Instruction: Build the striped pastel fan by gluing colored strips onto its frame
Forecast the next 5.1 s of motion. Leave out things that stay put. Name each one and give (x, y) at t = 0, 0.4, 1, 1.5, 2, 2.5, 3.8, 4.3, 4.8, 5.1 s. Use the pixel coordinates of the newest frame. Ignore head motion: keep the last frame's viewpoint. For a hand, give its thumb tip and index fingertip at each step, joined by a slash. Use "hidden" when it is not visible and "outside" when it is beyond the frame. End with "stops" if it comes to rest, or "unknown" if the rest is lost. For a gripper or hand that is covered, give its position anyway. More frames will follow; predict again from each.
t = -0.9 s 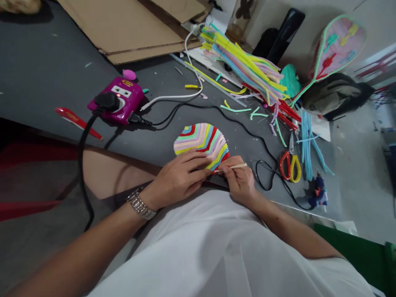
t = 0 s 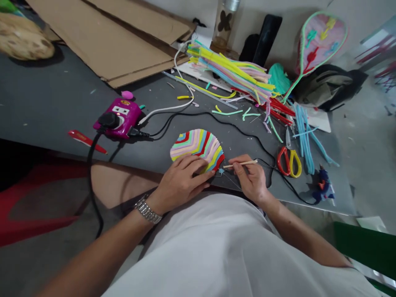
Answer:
striped pastel fan: (197, 149) (198, 149) (201, 153) (200, 155) (214, 162) (227, 177) (211, 173) (212, 170) (222, 175) (218, 171)
small wooden stick: (241, 163) (227, 169) (252, 156) (252, 151) stops
red and yellow scissors: (289, 156) (289, 156) (289, 156) (289, 156) (289, 156) (289, 156) (312, 162) (265, 183) (268, 188) (250, 182)
left hand: (207, 181)/(215, 174) (207, 180)/(214, 173) (189, 176)/(199, 170) (189, 178)/(197, 172) (209, 136)/(205, 136) (224, 156)/(216, 154) (184, 157)/(194, 150) (189, 154)/(193, 155) (200, 158)/(199, 161) (196, 161)/(191, 162)
right hand: (237, 163)/(230, 166) (221, 166)/(218, 170) (256, 153)/(246, 144) (239, 185)/(237, 192) (273, 171)/(269, 167) (243, 157)/(241, 158) (305, 168)/(297, 170) (257, 198)/(265, 193) (253, 202)/(250, 203) (237, 194)/(235, 194)

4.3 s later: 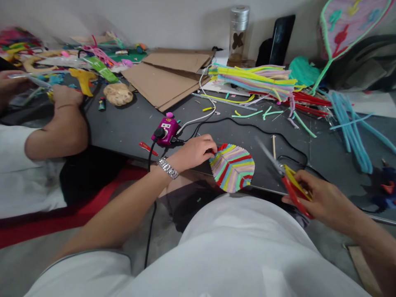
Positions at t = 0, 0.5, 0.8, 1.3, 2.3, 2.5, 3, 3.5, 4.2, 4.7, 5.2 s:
striped pastel fan: (233, 167) (243, 172) (238, 167) (240, 161) (241, 160) (240, 161) (239, 163) (239, 164) stops
red and yellow scissors: (290, 179) (291, 182) (269, 176) (278, 171) (259, 173) (258, 174) (255, 174) (255, 175) (258, 177) (253, 178) (253, 178)
left hand: (212, 154)/(215, 155) (221, 157)/(220, 159) (218, 159)/(213, 160) (214, 159)/(220, 156) (218, 162)/(219, 162) (216, 163)/(216, 164) (216, 163)/(217, 165) (215, 162)/(216, 165) (215, 161)/(215, 163) (212, 163)/(212, 165) (211, 163)/(212, 165)
right hand: (281, 194)/(292, 191) (274, 196)/(273, 200) (255, 186)/(256, 189) (269, 179)/(279, 180) (260, 182)/(273, 179) (259, 182)/(270, 178) (255, 180)/(267, 177) (256, 182)/(267, 179) (258, 189)/(270, 180) (253, 187)/(264, 181) (252, 186)/(265, 180)

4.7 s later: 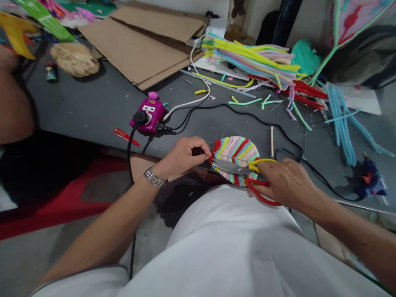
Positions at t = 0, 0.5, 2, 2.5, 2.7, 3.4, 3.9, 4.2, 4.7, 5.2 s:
striped pastel fan: (235, 158) (235, 160) (236, 158) (243, 152) (243, 151) (242, 125) (233, 140) (228, 135) stops
red and yellow scissors: (250, 172) (249, 171) (290, 166) (294, 166) (296, 167) (336, 178) (286, 184) (284, 183) (278, 180) (275, 180)
left hand: (208, 156)/(208, 158) (207, 156)/(208, 158) (202, 135)/(204, 136) (221, 149)/(215, 142) (221, 149)/(212, 148) (235, 126)/(220, 125) (225, 163)/(223, 165) (238, 158)/(242, 152) (235, 156)/(239, 157) (235, 156)/(238, 158)
right hand: (250, 181)/(261, 174) (249, 180)/(261, 173) (280, 175)/(295, 176) (287, 175)/(300, 181) (288, 176)/(301, 182) (322, 180)/(328, 190) (281, 192)/(293, 194) (279, 195)/(291, 190) (277, 192)/(289, 185) (277, 189)/(288, 188)

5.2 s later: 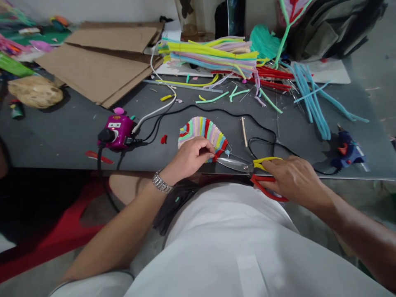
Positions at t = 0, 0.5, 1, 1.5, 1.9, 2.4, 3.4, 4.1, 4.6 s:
red and yellow scissors: (254, 169) (258, 167) (259, 169) (254, 172) (251, 171) (252, 172) (293, 162) (309, 163) (344, 161)
left hand: (209, 154)/(212, 155) (210, 150)/(207, 152) (213, 158)/(215, 158) (210, 158)/(211, 161) (210, 159)/(211, 161) (210, 158)/(210, 161) (170, 139)/(167, 134) (176, 141)/(177, 129) (169, 143)/(172, 147)
right hand: (256, 177)/(268, 174) (259, 174)/(271, 172) (257, 177)/(271, 176) (252, 182)/(268, 177) (252, 178)/(264, 176) (255, 177)/(264, 174) (286, 174)/(301, 170) (298, 171)/(311, 171) (323, 162)/(337, 168)

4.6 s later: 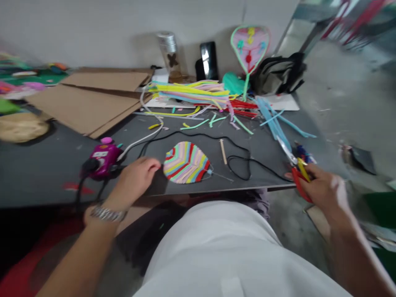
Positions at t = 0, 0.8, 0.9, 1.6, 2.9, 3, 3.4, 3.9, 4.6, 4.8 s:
striped pastel fan: (186, 163) (186, 163) (186, 163) (186, 163) (176, 174) (170, 174) (192, 156) (193, 158) (187, 157) (186, 157)
red and yellow scissors: (298, 168) (274, 147) (273, 147) (267, 149) stops
left hand: (152, 167)/(155, 171) (147, 172)/(154, 175) (147, 173)/(154, 175) (141, 191)/(153, 189) (174, 206)/(176, 198) (172, 205)/(171, 191) (190, 191)/(194, 174) (183, 183)/(183, 170) (168, 185)/(174, 178) (162, 190)/(169, 186)
right hand: (284, 171)/(298, 175) (268, 149)/(282, 155) unknown

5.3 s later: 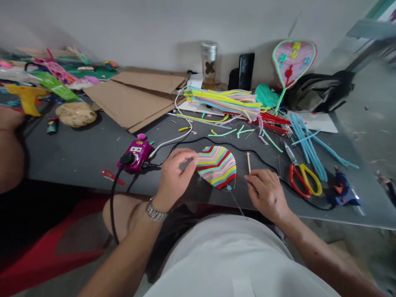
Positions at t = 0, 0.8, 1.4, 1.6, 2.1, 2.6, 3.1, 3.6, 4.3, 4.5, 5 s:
longer mint green pipe cleaner piece: (223, 134) (220, 135) (228, 150) (229, 147) (212, 124) (203, 129) stops
short mint green pipe cleaner piece: (246, 131) (246, 131) (246, 131) (246, 131) (241, 134) (243, 138) (225, 176) (227, 199) stops
left hand: (194, 160)/(198, 158) (191, 115)/(192, 114) (221, 150)/(222, 153) (216, 142)/(216, 146) (201, 124)/(203, 125) (195, 119)/(195, 112) (218, 170)/(219, 175) (218, 202)/(218, 199) (221, 203)/(220, 203) (222, 204)/(221, 202) (218, 203)/(221, 203)
right hand: (251, 183)/(244, 181) (226, 135)/(225, 137) (234, 154)/(233, 158) (245, 150)/(244, 155) (245, 133)/(243, 137) (236, 138)/(238, 139) (234, 176)/(233, 176) (235, 197)/(233, 199) (238, 200)/(234, 194) (237, 200)/(234, 196) (239, 193)/(236, 200)

